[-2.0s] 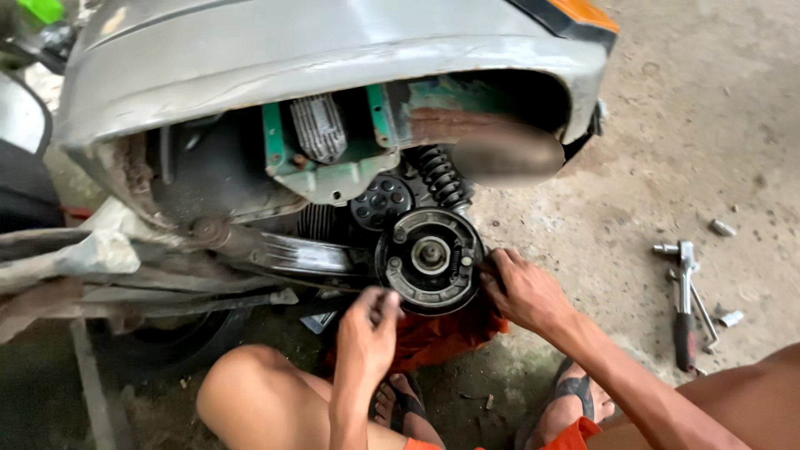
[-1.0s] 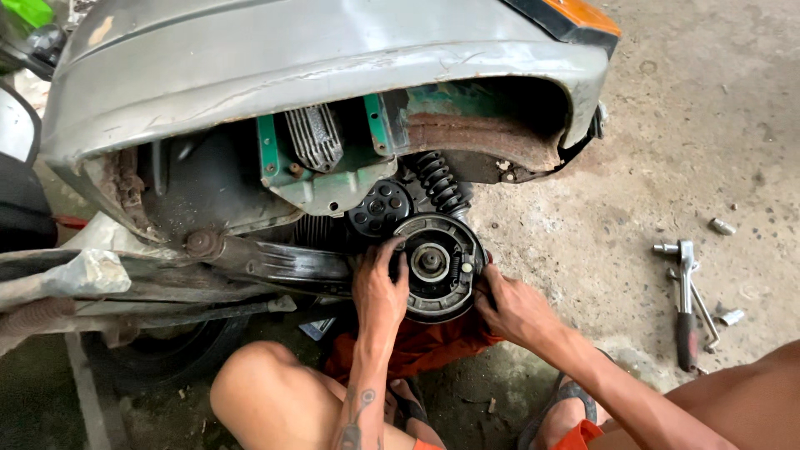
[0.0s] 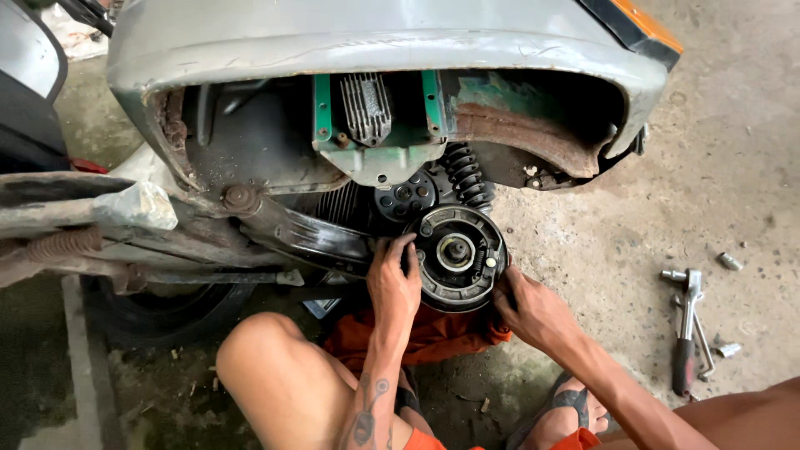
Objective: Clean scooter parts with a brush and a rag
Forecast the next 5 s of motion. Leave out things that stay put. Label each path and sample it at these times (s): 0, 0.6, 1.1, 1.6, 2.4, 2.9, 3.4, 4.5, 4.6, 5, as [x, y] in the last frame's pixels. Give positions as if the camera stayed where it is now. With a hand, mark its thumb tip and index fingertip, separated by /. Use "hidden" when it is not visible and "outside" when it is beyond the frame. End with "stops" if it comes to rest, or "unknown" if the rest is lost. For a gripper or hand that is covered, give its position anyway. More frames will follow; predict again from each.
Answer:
left hand: [410, 246]/[413, 235] [420, 251]/[427, 236] [414, 248]/[417, 235] [417, 247]/[418, 236] [416, 246]/[419, 232] [426, 256]/[428, 236] [426, 249]/[418, 218] [425, 254]/[429, 231] [449, 277]/[444, 260] [452, 312]/[445, 287]
right hand: [497, 302]/[507, 290] [462, 332]/[471, 331] [451, 290]/[458, 270] [433, 248]/[445, 229] [432, 244]/[446, 242] [468, 207]/[481, 203] [460, 210]/[467, 205] [483, 232]/[489, 224] [499, 263]/[509, 244] [490, 299]/[487, 273]

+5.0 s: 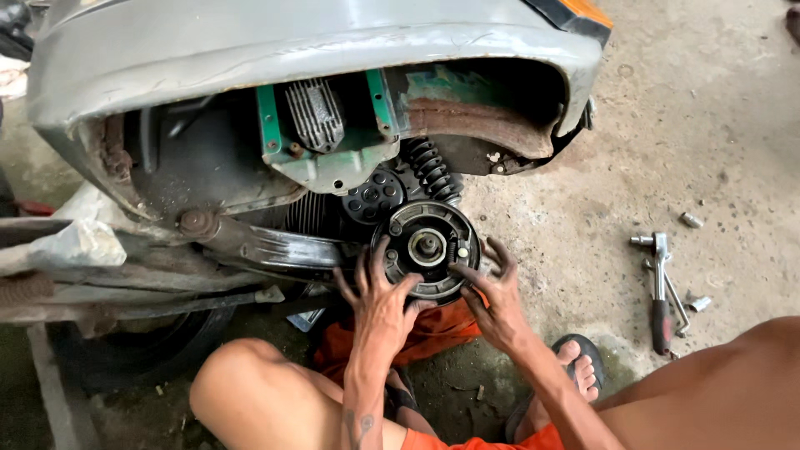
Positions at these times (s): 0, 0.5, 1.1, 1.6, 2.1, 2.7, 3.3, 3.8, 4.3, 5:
orange rag: [428, 331] [428, 331] [428, 331] [428, 331] [428, 331] [428, 331] [422, 332] [439, 318] [446, 312] [426, 328]
left hand: [429, 305]/[419, 281] [436, 304]/[421, 283] [425, 285]/[406, 264] [395, 271]/[385, 245] [395, 271]/[384, 246] [401, 268]/[390, 243] [406, 267]/[392, 242] [398, 268]/[386, 248] [422, 266]/[392, 238] [382, 264]/[353, 242]
right hand: [464, 287]/[457, 261] [444, 297]/[432, 279] [443, 301]/[434, 278] [444, 299]/[463, 255] [463, 295]/[467, 267] [476, 290]/[471, 265] [478, 311]/[483, 304] [522, 277]/[519, 272] [476, 222]/[475, 213] [491, 299]/[497, 317]

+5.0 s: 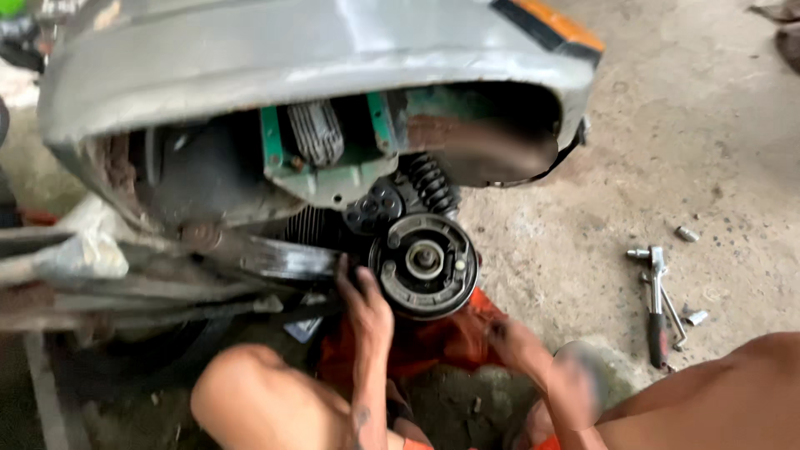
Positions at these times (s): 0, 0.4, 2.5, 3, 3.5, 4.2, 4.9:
orange rag: [425, 344] [437, 372] [415, 359] [394, 373] stops
flat metal file: [310, 311] [310, 311] [310, 317] [374, 304] [519, 251] [468, 162] [470, 284]
left hand: [382, 279]/[354, 257] [422, 367]/[415, 357] [341, 303]/[352, 314] [396, 377]/[391, 373] [484, 362]/[463, 365] [444, 262]/[425, 253] [478, 294]/[452, 257]
right hand: [490, 314]/[496, 331] [488, 395]/[506, 405] [412, 388]/[418, 382] [362, 382]/[362, 358] [500, 277]/[479, 283] [492, 195]/[477, 222] [497, 318]/[488, 331]

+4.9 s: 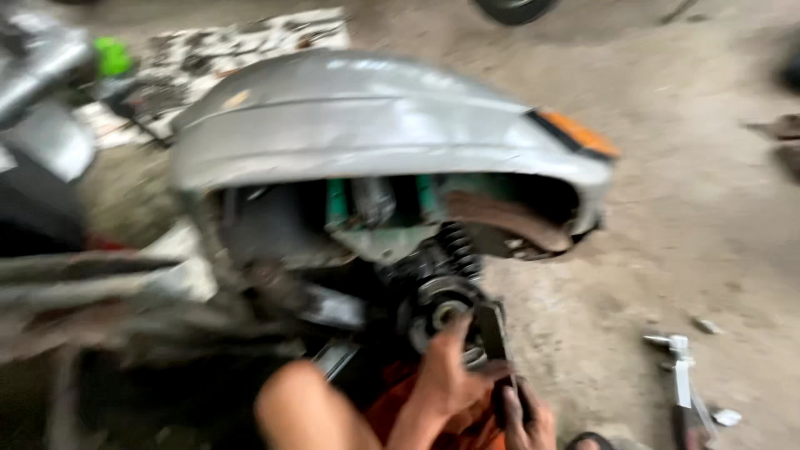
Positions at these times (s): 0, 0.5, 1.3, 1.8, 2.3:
flat metal file: [495, 344] [450, 378] [471, 386] [454, 357] [413, 386]
left hand: [502, 354]/[478, 318] [427, 341]/[420, 329] [448, 358]/[457, 337] [449, 336]/[453, 312] [414, 352]/[432, 328]
right hand: [514, 386]/[504, 398] [497, 428]/[494, 428] [486, 350]/[477, 353] [481, 355]/[484, 370] [493, 362]/[489, 385]

